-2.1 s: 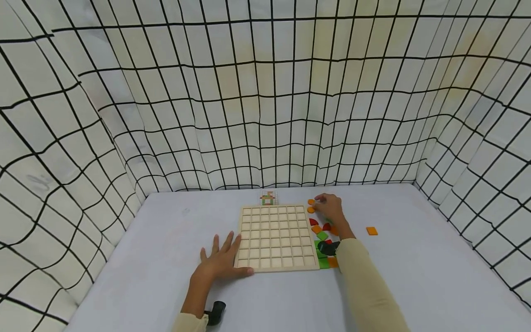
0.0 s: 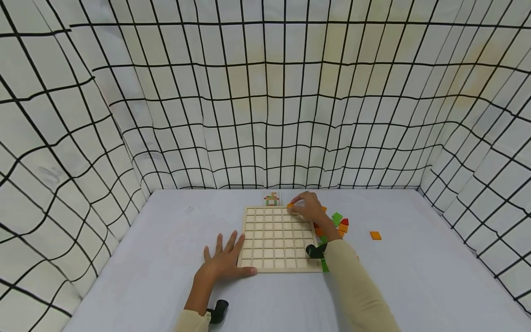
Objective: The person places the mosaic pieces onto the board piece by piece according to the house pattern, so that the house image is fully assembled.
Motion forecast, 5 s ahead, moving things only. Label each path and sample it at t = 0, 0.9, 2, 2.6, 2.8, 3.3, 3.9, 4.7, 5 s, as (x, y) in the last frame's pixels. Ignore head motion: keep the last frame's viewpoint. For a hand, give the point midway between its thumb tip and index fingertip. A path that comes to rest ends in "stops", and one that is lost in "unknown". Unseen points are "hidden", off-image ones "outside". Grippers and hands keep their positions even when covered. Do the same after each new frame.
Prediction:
orange round mosaic piece: (290, 207) (278, 210) stops
right hand: (280, 206) (267, 210) (266, 210) (268, 210) (269, 209) (280, 208) (301, 209) (305, 211) (305, 211)

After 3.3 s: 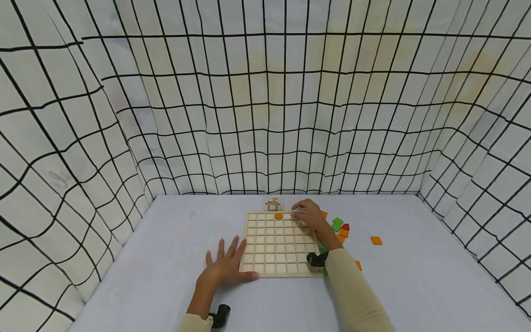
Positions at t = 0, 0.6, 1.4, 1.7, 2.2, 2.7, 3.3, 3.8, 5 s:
orange round mosaic piece: hidden hidden (316, 217) (316, 217) (316, 216) (316, 215) (305, 215) (295, 215) (287, 215)
right hand: (281, 212) (302, 214) (306, 216) (306, 216) (307, 216) (306, 216) (294, 214) (284, 215) (277, 214)

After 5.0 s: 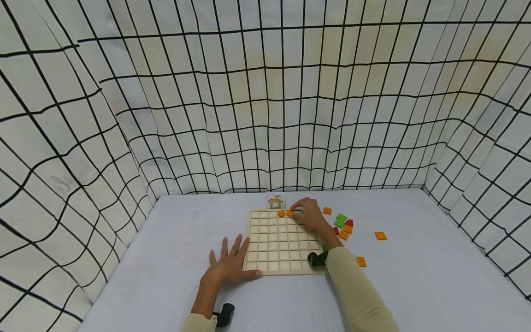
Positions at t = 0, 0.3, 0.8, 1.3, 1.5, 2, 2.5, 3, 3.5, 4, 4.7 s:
orange square mosaic piece: (328, 210) (328, 210) (328, 210) (328, 210) (328, 210) (328, 210) (328, 210) (327, 211) (325, 213) (326, 213) (314, 211)
right hand: (280, 212) (280, 212) (281, 212) (288, 209) (292, 209) (305, 207) (317, 209) (320, 211) (316, 212) (316, 213) (304, 210)

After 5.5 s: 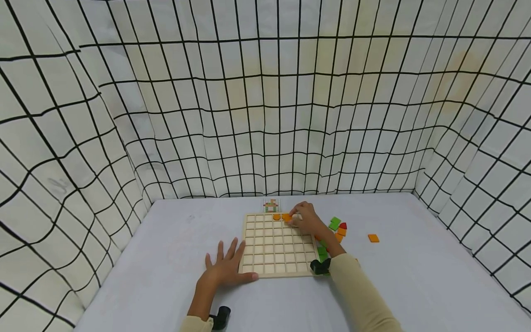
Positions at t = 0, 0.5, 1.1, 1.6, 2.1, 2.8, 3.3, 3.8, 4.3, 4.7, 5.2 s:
orange square mosaic piece: (287, 218) (280, 221) stops
right hand: (279, 219) (271, 221) (268, 222) (268, 222) (267, 222) (268, 222) (275, 221) (293, 222) (303, 225) stops

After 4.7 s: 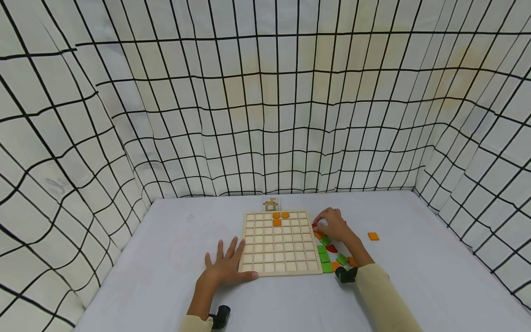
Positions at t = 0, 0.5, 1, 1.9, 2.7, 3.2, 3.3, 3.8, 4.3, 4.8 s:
red quarter-circle mosaic piece: (315, 226) (317, 224) (317, 224) (315, 222) (293, 222) (277, 225) (274, 226) (265, 229) (260, 230) (259, 230)
right hand: (303, 226) (305, 223) (308, 222) (307, 221) (284, 223) (270, 227) (267, 227) (257, 229) (252, 230) (251, 230)

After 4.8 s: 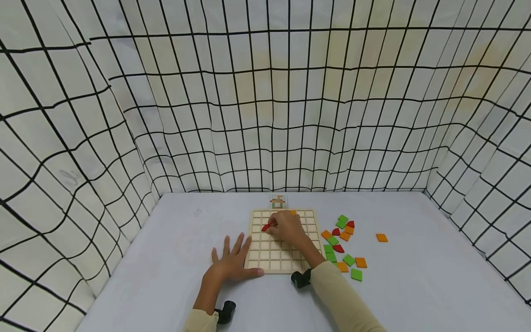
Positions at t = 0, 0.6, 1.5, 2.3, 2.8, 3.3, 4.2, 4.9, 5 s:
right hand: (258, 227) (257, 227) (261, 225) (276, 218) (290, 215) (304, 215) (329, 216) stops

